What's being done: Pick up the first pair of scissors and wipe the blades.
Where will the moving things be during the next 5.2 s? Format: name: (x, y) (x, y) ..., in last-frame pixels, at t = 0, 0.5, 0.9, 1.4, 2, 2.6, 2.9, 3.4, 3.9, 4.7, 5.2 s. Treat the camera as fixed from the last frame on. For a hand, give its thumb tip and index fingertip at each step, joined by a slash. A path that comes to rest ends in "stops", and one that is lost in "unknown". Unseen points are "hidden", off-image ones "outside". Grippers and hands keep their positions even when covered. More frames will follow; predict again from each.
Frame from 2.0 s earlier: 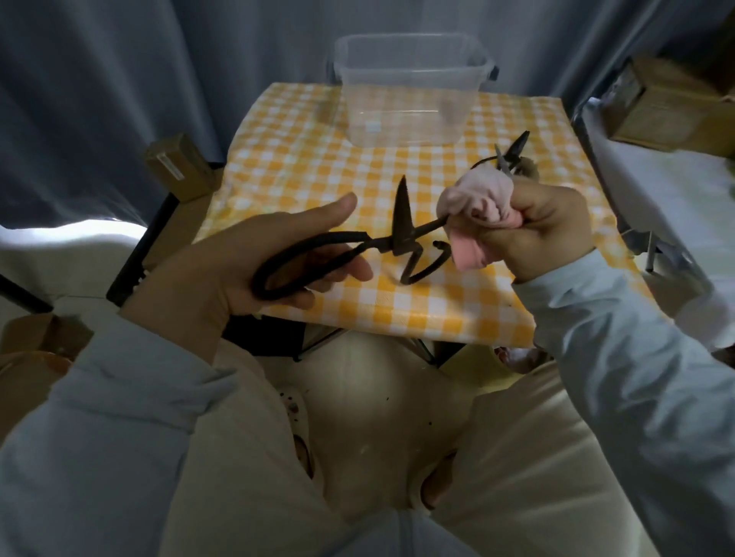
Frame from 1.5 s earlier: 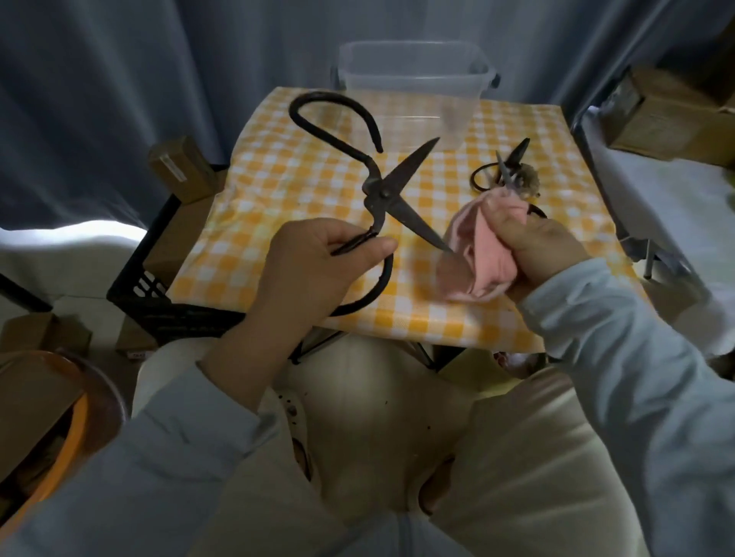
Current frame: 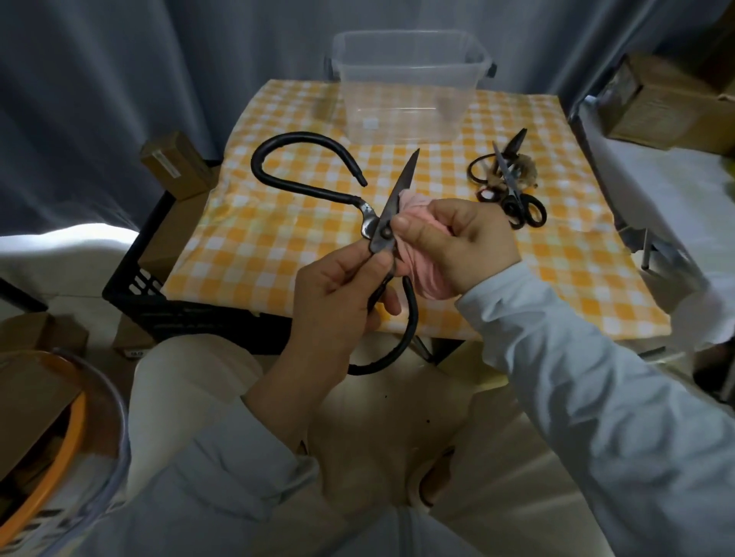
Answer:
large black iron scissors: (380, 231) (380, 231) (384, 244) (325, 206) (379, 210) (370, 192) (361, 213) (389, 213) (381, 215) (390, 214) (332, 164)
pink cloth: (423, 250) (425, 259) (430, 269) (440, 297) (468, 277) (412, 275) (457, 239) (408, 247) (410, 233) (435, 232) (393, 214)
left hand: (382, 253)/(404, 261) (385, 252)/(405, 258) (384, 265)/(405, 273) (339, 219)/(357, 221) (261, 183)/(287, 214) (322, 226)/(348, 246) (321, 215)/(341, 252) (347, 215)/(361, 262) (337, 210)/(354, 250) (341, 242)/(342, 250) (306, 184)/(307, 188)
right hand: (389, 219)/(398, 229) (395, 225)/(396, 236) (392, 221)/(407, 240) (397, 236)/(406, 257) (442, 196)/(425, 229) (416, 194)/(411, 227) (478, 149)/(457, 177) (372, 195)/(382, 209) (391, 186)/(383, 177) (424, 177)/(424, 185) (366, 172)/(374, 183)

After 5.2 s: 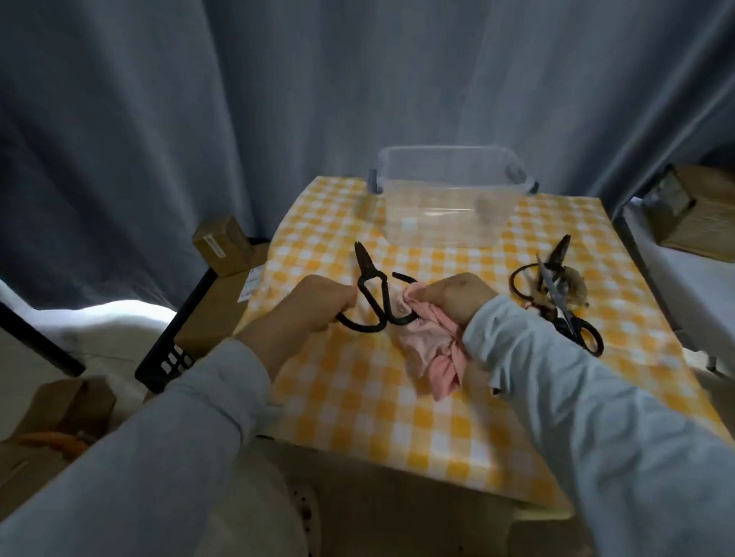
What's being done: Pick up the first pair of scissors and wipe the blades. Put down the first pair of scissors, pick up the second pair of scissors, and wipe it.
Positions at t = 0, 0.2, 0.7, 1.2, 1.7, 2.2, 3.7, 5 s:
large black iron scissors: (371, 277) (361, 262) stops
pink cloth: (433, 339) (412, 306) (510, 335) (632, 393) (610, 393) (506, 446) (470, 447) (464, 445)
silver-bladed scissors with black handles: (562, 306) (562, 306) (562, 306) (562, 306) (550, 298) (435, 348) (439, 405) (442, 401)
left hand: (344, 301)/(345, 309) (341, 284)/(341, 275) (454, 282)/(446, 257) (539, 332)/(546, 328) (548, 329)/(545, 316) (414, 365)/(434, 409) (415, 431)/(432, 474) (416, 424)/(431, 473)
right hand: (406, 295)/(413, 303) (394, 265)/(409, 277) (498, 291)/(502, 293) (616, 318)/(621, 330) (583, 318)/(594, 334) (493, 357)/(499, 375) (467, 378)/(450, 382) (442, 378)/(433, 407)

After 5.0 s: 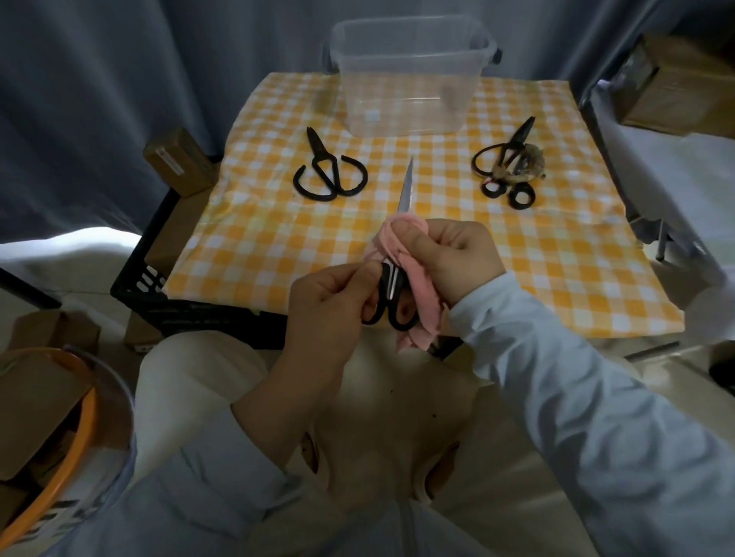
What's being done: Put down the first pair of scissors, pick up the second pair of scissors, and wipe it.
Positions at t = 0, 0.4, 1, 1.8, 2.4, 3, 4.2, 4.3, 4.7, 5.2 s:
pink cloth: (416, 276) (422, 281) (427, 282) (432, 293) (435, 288) (433, 291) (443, 321) (448, 319) (418, 322) (454, 204)
silver-bladed scissors with black handles: (397, 247) (404, 245) (405, 253) (411, 265) (407, 266) (410, 272) (375, 256) (372, 263) (351, 253) (372, 265)
left hand: (372, 261)/(386, 297) (386, 264)/(400, 293) (386, 271)/(395, 293) (399, 300)/(407, 285) (389, 301)/(394, 279) (402, 309)/(409, 288) (325, 271)/(330, 266) (308, 256)/(317, 255) (360, 258)/(370, 267) (373, 274)/(384, 280)
right hand: (395, 221)/(386, 244) (400, 214)/(392, 249) (400, 221)/(396, 249) (400, 227)/(396, 256) (404, 246)/(399, 256) (397, 240)/(409, 272) (409, 287)/(402, 285) (412, 286)/(404, 282) (386, 287)/(387, 297) (448, 188)/(436, 162)

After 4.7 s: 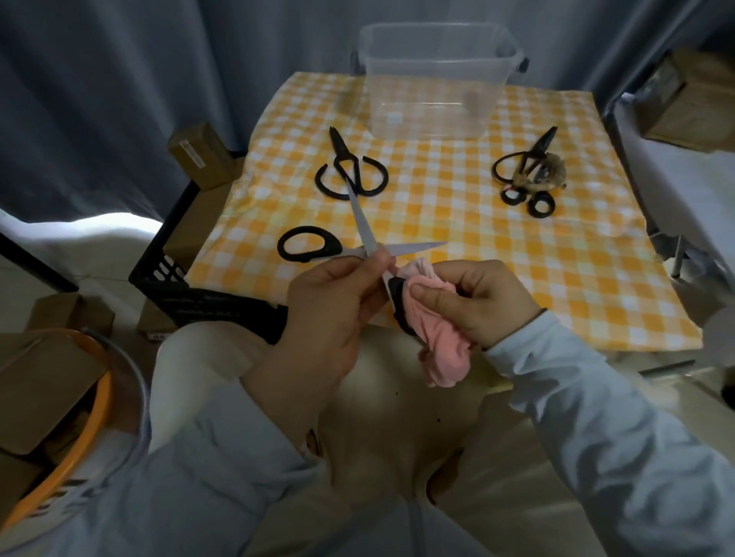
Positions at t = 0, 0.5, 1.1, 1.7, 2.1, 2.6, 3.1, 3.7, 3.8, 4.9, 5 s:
pink cloth: (436, 323) (480, 208) (426, 267) (431, 274) (432, 282) (427, 278) (425, 270) (428, 272) (428, 274) stops
silver-bladed scissors with black handles: (374, 251) (395, 264) (401, 265) (400, 273) stops
left hand: (383, 256)/(392, 265) (395, 272)/(406, 280) (408, 278)/(412, 275) (406, 281)/(410, 277) (407, 281)/(419, 280) (408, 279)/(421, 284) (418, 276)/(420, 282) (414, 277)/(417, 273) (420, 283)/(422, 282) (409, 277)/(412, 288) (407, 276)/(412, 285)
right hand: (407, 286)/(406, 296) (475, 192)/(466, 166) (416, 267)/(408, 274) (419, 283)/(412, 238) (409, 276)/(424, 261) (413, 260)/(408, 257) (413, 236)/(419, 267) (410, 241)/(414, 270) (411, 239)/(412, 264) (406, 252)/(401, 260) (407, 258)/(405, 263)

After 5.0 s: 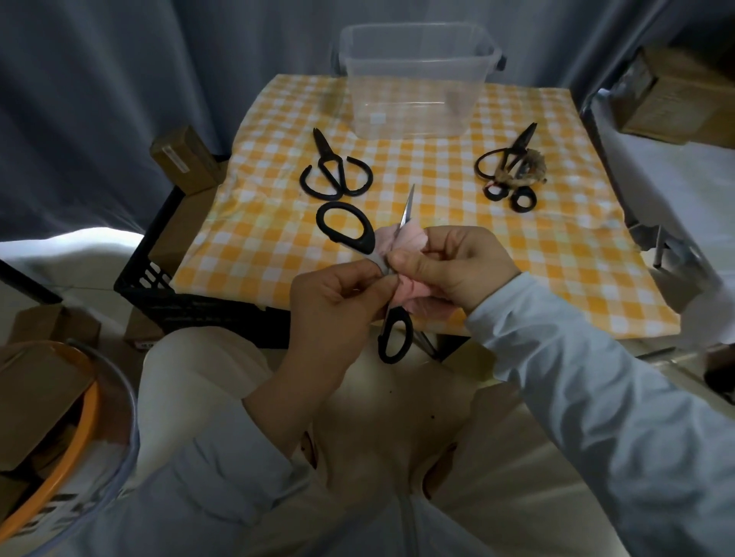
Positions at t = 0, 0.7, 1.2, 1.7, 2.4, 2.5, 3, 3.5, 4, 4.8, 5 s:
pink cloth: (409, 273) (417, 263) (415, 281) (426, 264) (415, 291) (415, 295) (414, 287) (418, 272) (416, 266) (420, 293) (426, 294)
silver-bladed scissors with black handles: (388, 268) (397, 280) (393, 284) (401, 293) (389, 285) (388, 288) (390, 282) (396, 290) (391, 287) (387, 281) (388, 278)
left hand: (391, 274)/(397, 282) (401, 285)/(399, 297) (397, 292)/(400, 300) (403, 301)/(406, 302) (392, 293)/(397, 293) (392, 297)/(398, 296) (393, 289)/(401, 285) (400, 299)/(408, 297) (392, 293)/(394, 302) (391, 294)/(398, 284) (390, 291)/(393, 295)
right hand: (391, 255)/(390, 261) (402, 229)/(406, 255) (395, 255)/(401, 276) (414, 219)/(427, 247) (394, 278)/(390, 275) (387, 279)/(391, 280) (384, 260)/(394, 275) (395, 236)/(403, 258) (405, 218)/(412, 244) (385, 292)/(393, 283) (396, 288)/(389, 272)

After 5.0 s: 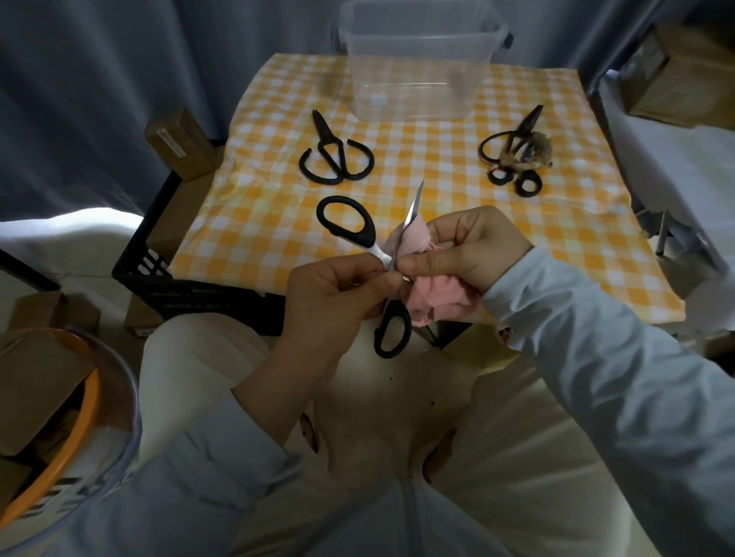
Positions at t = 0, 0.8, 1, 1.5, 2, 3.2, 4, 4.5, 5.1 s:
left hand: (393, 276)/(396, 280) (387, 268)/(388, 260) (387, 275)/(392, 267) (392, 271)/(409, 261) (389, 272)/(395, 261) (389, 268)/(392, 252) (395, 275)/(403, 266) (390, 275)/(392, 277) (374, 267)/(377, 260)
right hand: (399, 273)/(391, 257) (409, 215)/(385, 237) (399, 237)/(398, 212) (387, 252)/(387, 247) (386, 256)/(398, 246) (390, 246)/(397, 251) (404, 226)/(415, 211) (389, 245)/(396, 229) (410, 221)/(400, 243)

